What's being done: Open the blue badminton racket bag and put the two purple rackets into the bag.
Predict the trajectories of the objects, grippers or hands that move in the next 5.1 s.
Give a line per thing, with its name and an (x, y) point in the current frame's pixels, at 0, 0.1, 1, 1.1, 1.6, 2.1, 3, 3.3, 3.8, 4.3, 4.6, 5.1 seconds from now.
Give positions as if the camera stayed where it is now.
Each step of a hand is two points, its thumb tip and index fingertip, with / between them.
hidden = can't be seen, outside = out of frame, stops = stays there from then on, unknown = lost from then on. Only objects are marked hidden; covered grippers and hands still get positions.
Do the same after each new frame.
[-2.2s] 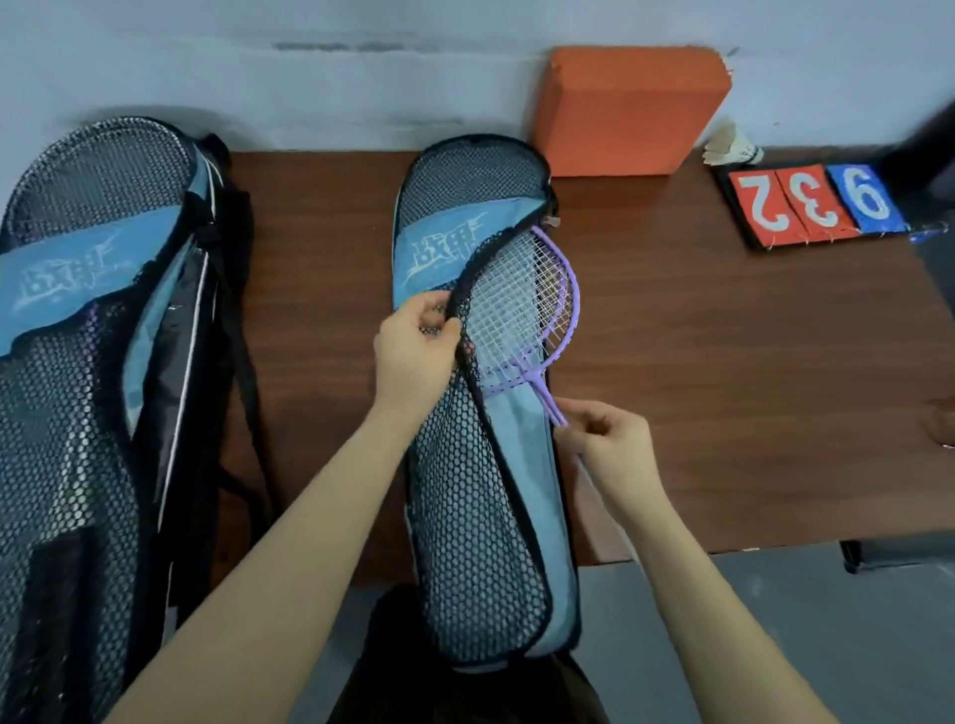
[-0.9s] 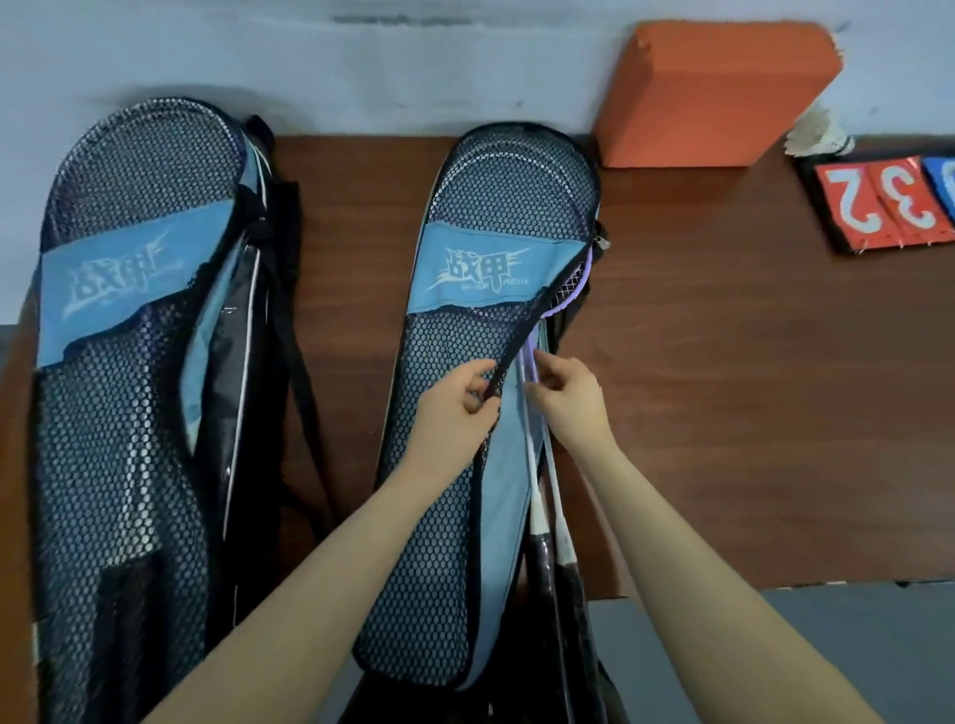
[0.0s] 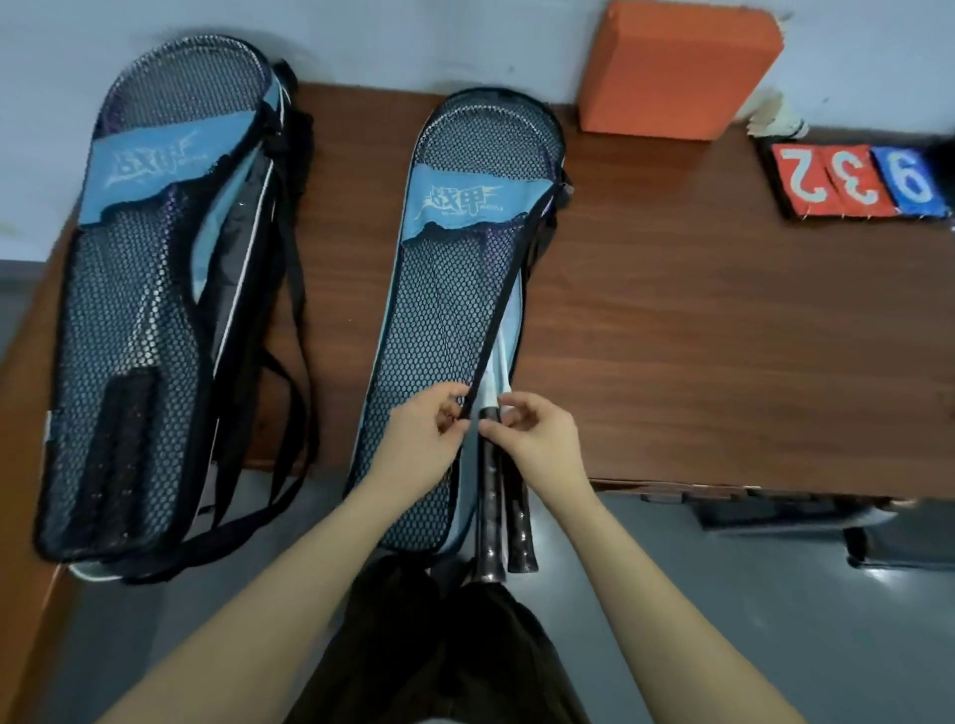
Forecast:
blue mesh racket bag: (455, 306) (455, 311) (437, 315) (440, 319) (427, 323) (441, 323) (485, 323) (490, 329) (523, 323) (515, 299) (515, 292) (500, 325)
purple badminton racket: (491, 328) (480, 333) (452, 329) (442, 335) (438, 339) (438, 331) (480, 317) (485, 324) (523, 327) (512, 306) (513, 304) (508, 341)
purple badminton racket: (500, 331) (506, 327) (466, 332) (465, 340) (462, 343) (457, 336) (492, 319) (497, 325) (534, 329) (522, 307) (522, 305) (515, 336)
left hand: (463, 416)/(468, 382) (463, 410)/(466, 372) (428, 417)/(435, 392) (429, 421)/(439, 397) (418, 436)/(440, 410) (449, 466)/(457, 426) (508, 534)/(501, 488) (517, 537)/(511, 495) (550, 497)/(544, 474) (501, 309)/(496, 275) (485, 320)/(484, 283) (492, 366)/(478, 359)
right hand: (481, 422)/(496, 401) (470, 418)/(487, 398) (476, 451)/(475, 440) (469, 442)/(461, 431) (471, 487)/(465, 493) (458, 466)/(466, 464) (527, 485)/(529, 494) (538, 485)/(541, 493) (601, 466)/(602, 459) (565, 315)/(572, 303) (576, 304)/(582, 287) (561, 325)/(564, 316)

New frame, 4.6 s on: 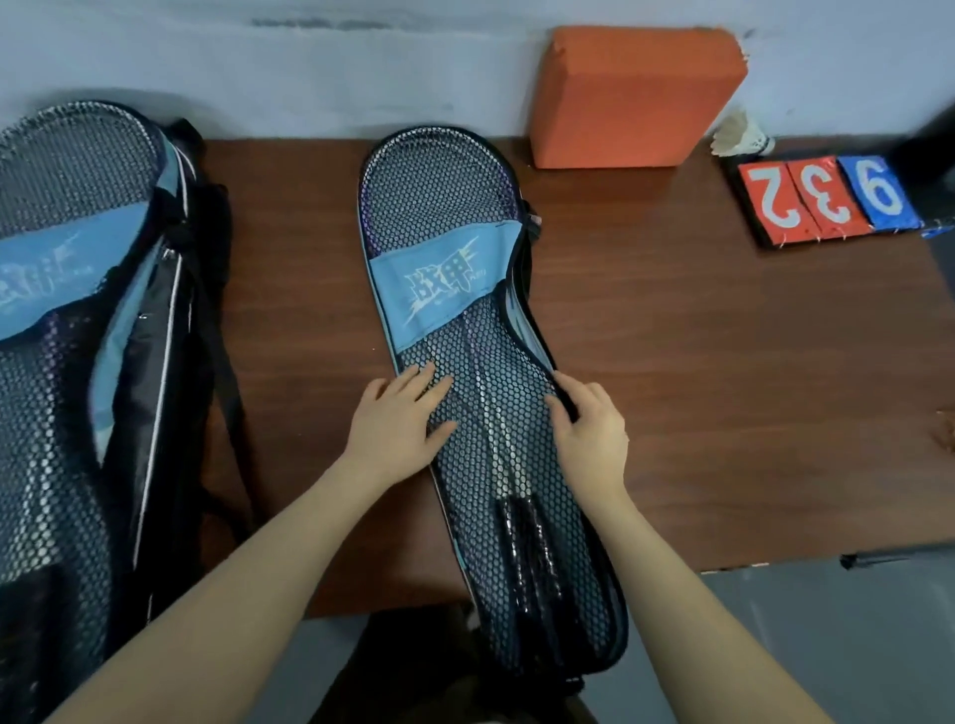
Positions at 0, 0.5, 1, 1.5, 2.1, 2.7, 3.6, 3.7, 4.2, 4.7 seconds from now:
blue mesh racket bag: (485, 381) (473, 423) (450, 407) (432, 388) (412, 381) (430, 393) (447, 407) (451, 406) (479, 403) (515, 423)
purple badminton racket: (483, 396) (483, 441) (480, 431) (466, 410) (447, 419) (466, 427) (482, 445) (482, 443) (503, 424) (533, 444)
purple badminton racket: (494, 396) (491, 435) (488, 427) (474, 404) (455, 413) (474, 422) (491, 439) (491, 437) (512, 416) (541, 436)
left hand: (455, 417)/(449, 369) (469, 482)/(452, 464) (432, 330)/(423, 325) (414, 259)/(413, 235) (391, 256)/(396, 227) (383, 217)/(393, 216) (459, 312)/(463, 323) (465, 303)/(466, 314) (523, 330)/(527, 316) (557, 381)/(566, 381)
right hand: (554, 393)/(558, 369) (540, 416)/(542, 400) (472, 330)/(466, 327) (438, 312)/(434, 305) (427, 226)/(417, 227) (434, 244)/(420, 245) (500, 329)/(486, 327) (515, 336)/(502, 333) (595, 386)/(590, 379) (642, 419)/(634, 416)

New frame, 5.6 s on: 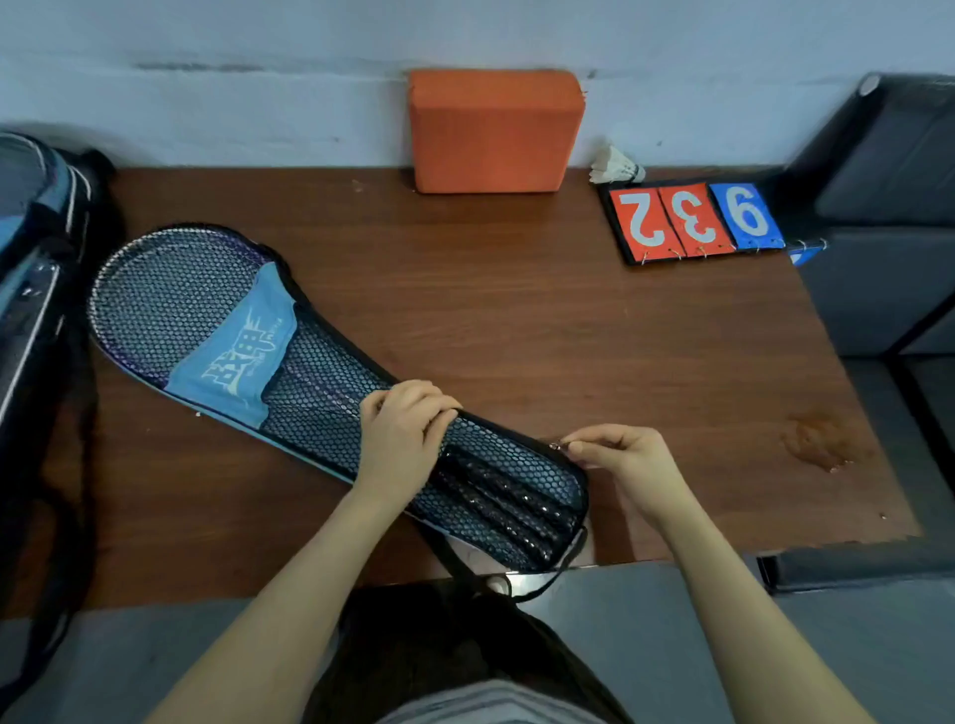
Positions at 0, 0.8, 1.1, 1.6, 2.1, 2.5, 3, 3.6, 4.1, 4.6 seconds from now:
blue mesh racket bag: (336, 396) (339, 379) (334, 380) (321, 407) (298, 395) (251, 417) outside outside outside outside
purple badminton racket: (340, 406) (351, 398) (350, 403) (335, 427) (313, 421) (263, 446) (10, 459) outside outside outside
purple badminton racket: (346, 397) (357, 390) (356, 394) (344, 421) (322, 416) (275, 442) (28, 455) outside outside outside
left hand: (452, 407)/(458, 410) (468, 389)/(460, 367) (385, 424)/(331, 395) (339, 482)/(301, 416) (285, 433)/(236, 380) (220, 413)/(185, 357) outside outside outside outside
right hand: (571, 452)/(564, 446) (576, 457)/(576, 448) (472, 391)/(475, 361) (397, 405)/(399, 372) (361, 386)/(357, 345) (310, 399)/(305, 362) (42, 366)/(26, 319) outside outside outside

